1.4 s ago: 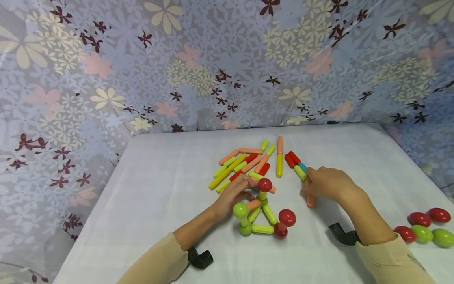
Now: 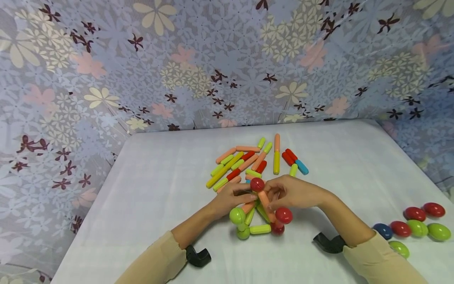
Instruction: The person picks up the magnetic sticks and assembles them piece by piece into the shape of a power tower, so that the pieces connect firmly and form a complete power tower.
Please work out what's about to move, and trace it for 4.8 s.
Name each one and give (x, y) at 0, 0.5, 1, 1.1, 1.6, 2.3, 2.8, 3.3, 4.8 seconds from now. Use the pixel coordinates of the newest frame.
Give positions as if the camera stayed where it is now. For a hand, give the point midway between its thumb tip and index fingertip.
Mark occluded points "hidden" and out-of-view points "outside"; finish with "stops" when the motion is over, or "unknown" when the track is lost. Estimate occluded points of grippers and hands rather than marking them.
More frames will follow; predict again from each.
magnetic stick-and-ball tower: (259, 215) (267, 214) (272, 216) (273, 216) (265, 205) (268, 205) (269, 205) (269, 206) (272, 207)
long peach stick: (266, 205) (268, 199) (273, 204) (275, 205) (264, 192) (259, 196) (260, 196) (260, 196) (264, 197)
long yellow stick: (277, 163) (277, 163) (277, 163) (277, 163) (291, 167) (292, 173) (287, 194) (280, 197) (279, 197)
left hand: (263, 192) (257, 189) (263, 202) (264, 204) (255, 198) (259, 215) (259, 215) (261, 215) (267, 208)
right hand: (269, 203) (272, 197) (278, 171) (281, 171) (296, 172) (292, 170) (294, 195) (288, 198) (278, 184)

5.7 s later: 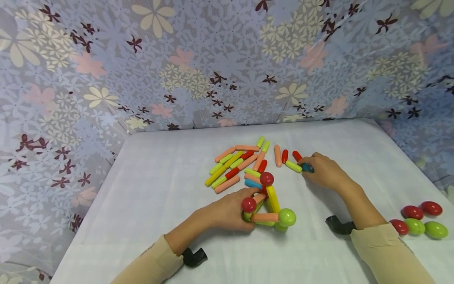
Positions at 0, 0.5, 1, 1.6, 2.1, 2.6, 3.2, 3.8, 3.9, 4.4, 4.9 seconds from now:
short blue stick: (307, 167) (297, 169) (276, 198) (275, 193) (275, 187) (257, 195) (254, 196) (255, 196) (255, 196) (255, 197) (255, 200)
short lime stick: (294, 166) (294, 166) (294, 166) hidden hidden hidden (292, 173) (270, 184) (271, 185) (269, 189) (270, 193)
short red stick: (284, 156) (284, 156) (284, 156) (284, 156) (284, 156) (284, 156) (284, 156) (284, 156) (284, 156) (284, 156) (288, 169)
left hand: (263, 207) (256, 200) (261, 186) (261, 188) (256, 184) (261, 183) (261, 178) (262, 179) stops
right hand: (305, 170) (296, 170) (273, 185) (274, 185) (285, 188) (275, 176) (295, 177) (275, 182) (276, 187) (276, 189) (293, 172)

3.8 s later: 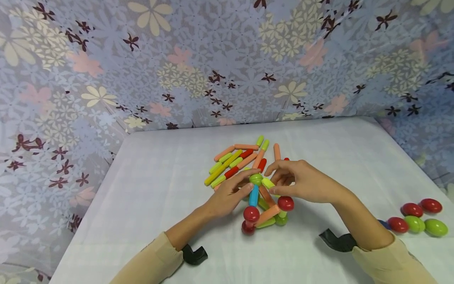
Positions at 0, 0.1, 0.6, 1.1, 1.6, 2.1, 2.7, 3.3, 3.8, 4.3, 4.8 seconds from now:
short blue stick: (254, 196) (254, 196) (254, 196) (254, 200) (254, 199) (254, 199) (253, 199) (257, 201) (262, 206) (254, 207) (249, 203)
short lime stick: (269, 185) (270, 185) (268, 188) (269, 192) (269, 191) (264, 189) (265, 189) (266, 188) (263, 188) (259, 191) (258, 188)
short red stick: (287, 159) (287, 159) (287, 159) (287, 169) (285, 167) (275, 209) (270, 215) (277, 212) (279, 203) (273, 208) (268, 205)
left hand: (262, 179) (262, 179) (260, 178) (261, 181) (260, 180) (259, 180) (261, 182) (261, 185) (259, 196) (252, 196) (250, 190)
right hand: (274, 181) (275, 186) (275, 188) (292, 171) (289, 171) (278, 207) (275, 213) (284, 204) (282, 188) stops

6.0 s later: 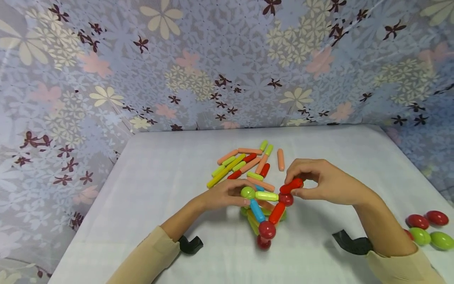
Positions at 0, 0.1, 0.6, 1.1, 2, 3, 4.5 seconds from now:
magnetic stick-and-ball tower: (266, 214) (266, 214) (266, 214) (268, 216) (265, 221) (257, 213) (256, 201)
short blue stick: (257, 210) (258, 211) (258, 211) (259, 213) (271, 225) (267, 212) (267, 194)
short lime stick: (267, 196) (265, 196) (268, 196) (268, 197) (252, 214) (247, 212) (252, 202)
short red stick: (277, 213) (277, 214) (278, 214) (279, 214) (270, 206) (257, 196) (251, 186)
short red stick: (291, 186) (285, 194) (284, 191) (288, 190) (255, 187) (240, 184) (237, 184)
short red stick: (265, 170) (265, 170) (265, 170) (265, 170) (265, 173) (278, 186) (266, 168)
short lime stick: (255, 176) (255, 176) (255, 176) (255, 176) (255, 176) (255, 176) (285, 170)
left hand: (261, 197) (261, 197) (260, 196) (260, 198) (264, 192) (250, 194) (251, 194)
right hand: (293, 187) (290, 194) (287, 198) (289, 199) (273, 177) (282, 190) (288, 174)

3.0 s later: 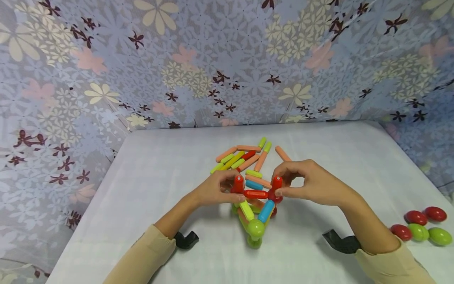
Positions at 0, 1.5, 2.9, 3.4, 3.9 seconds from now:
magnetic stick-and-ball tower: (256, 211) (255, 200) (258, 203) stops
short blue stick: (266, 211) (266, 193) (269, 196) stops
short lime stick: (246, 211) (251, 201) (258, 208) stops
short red stick: (256, 194) (250, 184) (252, 190) stops
short red stick: (238, 183) (236, 183) (240, 192) stops
short red stick: (277, 185) (265, 166) stops
short lime stick: (254, 174) (284, 168) (283, 207) stops
left hand: (248, 192) (250, 192) (254, 203) stops
right hand: (281, 189) (287, 172) (359, 179) unknown

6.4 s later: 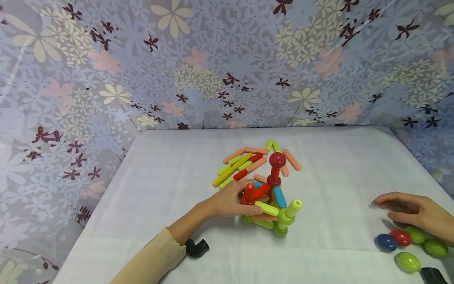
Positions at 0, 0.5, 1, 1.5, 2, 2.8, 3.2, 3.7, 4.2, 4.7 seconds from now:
red ball: (401, 217) (385, 211) (340, 182) (295, 198) (297, 211) (298, 208) (299, 209) (298, 209) (297, 207) (289, 201)
lime green ball: (408, 262) (408, 262) (408, 262) (408, 262) (408, 262) (334, 232) (301, 174) (252, 181) (252, 181) (250, 176)
left hand: (266, 202) (264, 203) (264, 203) (266, 202) (266, 203) (267, 201) (267, 201) (267, 199) (269, 189) (266, 189)
right hand: (381, 205) (387, 207) (343, 181) (306, 195) (306, 207) (336, 230) (308, 177) (260, 181) (290, 151) (280, 170)

